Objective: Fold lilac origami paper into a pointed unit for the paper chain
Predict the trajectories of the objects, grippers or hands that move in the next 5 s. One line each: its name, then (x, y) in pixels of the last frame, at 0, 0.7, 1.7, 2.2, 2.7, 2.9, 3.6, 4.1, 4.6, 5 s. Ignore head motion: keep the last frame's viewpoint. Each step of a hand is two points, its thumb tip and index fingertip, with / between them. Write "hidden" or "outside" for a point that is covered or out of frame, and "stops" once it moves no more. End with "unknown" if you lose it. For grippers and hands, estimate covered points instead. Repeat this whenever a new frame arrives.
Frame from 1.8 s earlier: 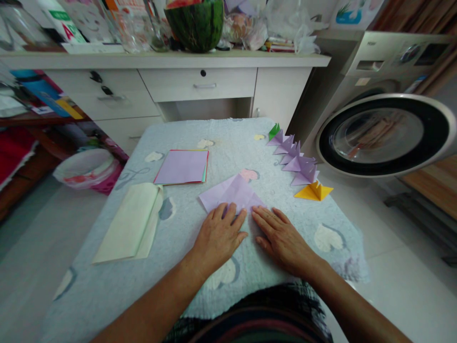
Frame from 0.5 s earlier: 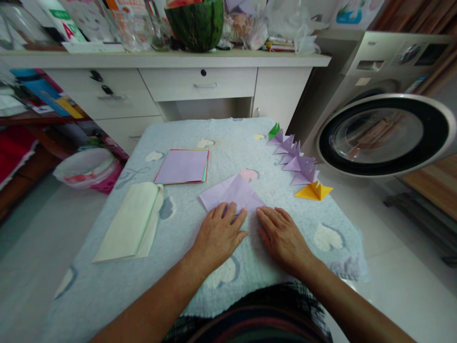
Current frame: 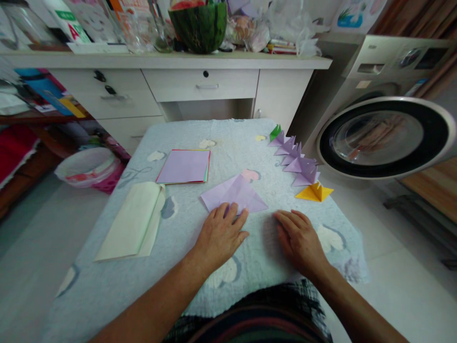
left hand: (247, 233)/(248, 211) (243, 233)/(243, 214) (212, 245)/(218, 220) (211, 244)/(217, 220) (211, 243)/(217, 220) (211, 243)/(218, 220) (198, 221)/(210, 201) (207, 217)/(214, 218) (227, 231)/(228, 234) (232, 231)/(232, 234)
right hand: (278, 227)/(270, 215) (253, 227)/(242, 212) (228, 243)/(227, 215) (261, 233)/(259, 211) (263, 213)/(264, 210) (236, 214)/(235, 201) (232, 214)/(227, 204) (255, 207)/(242, 213) (260, 228)/(251, 215) (260, 222)/(255, 223)

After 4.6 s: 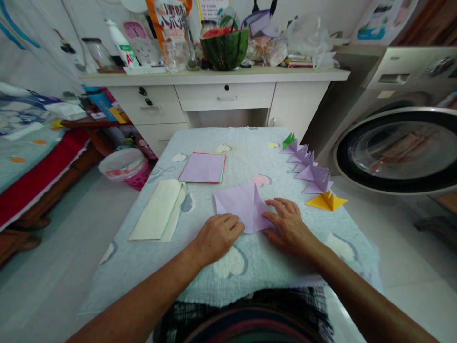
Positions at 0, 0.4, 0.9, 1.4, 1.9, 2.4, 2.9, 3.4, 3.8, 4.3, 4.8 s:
left hand: (238, 229)/(238, 232) (241, 230)/(242, 233) (240, 219)/(238, 220) (237, 212)/(233, 219) (233, 210)/(230, 215) (232, 210)/(229, 213) (231, 210)/(227, 211) (230, 210)/(227, 210) (232, 210)/(234, 209) (248, 230)/(247, 216) (257, 249)/(254, 220)
right hand: (269, 231)/(261, 217) (269, 224)/(264, 226) (270, 223)/(267, 224) stops

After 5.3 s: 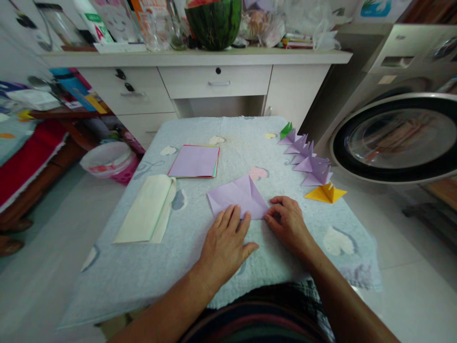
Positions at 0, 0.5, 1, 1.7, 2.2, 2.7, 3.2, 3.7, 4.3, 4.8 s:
right hand: (266, 215)/(267, 218) (268, 215)/(267, 218) (269, 216)/(268, 218) (276, 220)/(271, 217) (272, 216)/(270, 218) (269, 215)/(269, 217) (271, 215)/(271, 218) (282, 226)/(273, 220) (273, 215)/(271, 217) (272, 213)/(271, 217)

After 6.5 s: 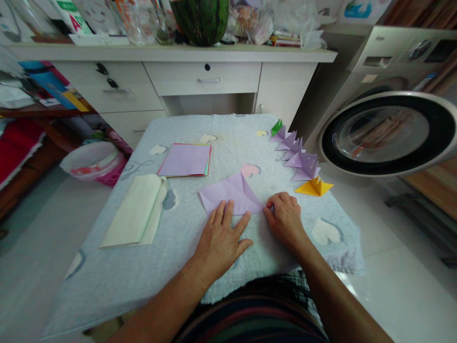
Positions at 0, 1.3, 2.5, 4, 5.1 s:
left hand: (251, 241)/(251, 213) (243, 240)/(242, 213) (226, 240)/(227, 218) (209, 222)/(213, 198) (227, 225)/(226, 227)
right hand: (267, 208)/(267, 208) (257, 209)/(266, 201) (246, 207)/(257, 191) (231, 211)/(227, 188) (261, 217)/(248, 196)

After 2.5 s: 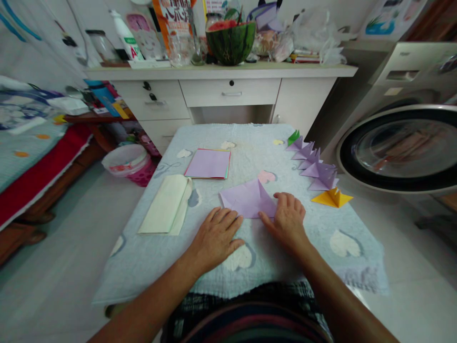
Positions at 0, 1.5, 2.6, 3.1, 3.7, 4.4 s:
left hand: (243, 241)/(244, 219) (227, 222)/(232, 199) (245, 226)/(244, 228) (251, 223)/(255, 220) (250, 220)/(252, 221) (244, 211)/(244, 212)
right hand: (262, 211)/(274, 197) (248, 214)/(245, 192) (276, 222)/(265, 200) (275, 211)/(267, 212) (276, 213)/(271, 212) (274, 213)/(272, 213)

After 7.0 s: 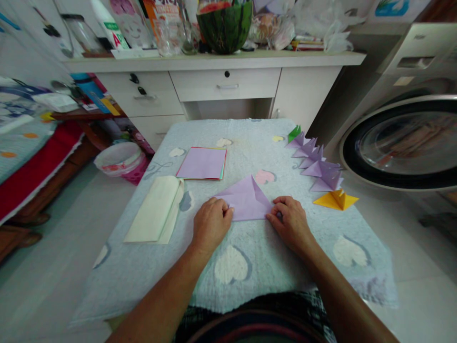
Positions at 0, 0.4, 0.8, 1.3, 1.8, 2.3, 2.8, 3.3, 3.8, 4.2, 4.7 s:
left hand: (230, 209)/(226, 216) (229, 209)/(226, 216) (230, 208)/(226, 216) (229, 208)/(225, 209) (235, 212)/(240, 213) (257, 239)/(248, 212) (257, 240)/(252, 213) stops

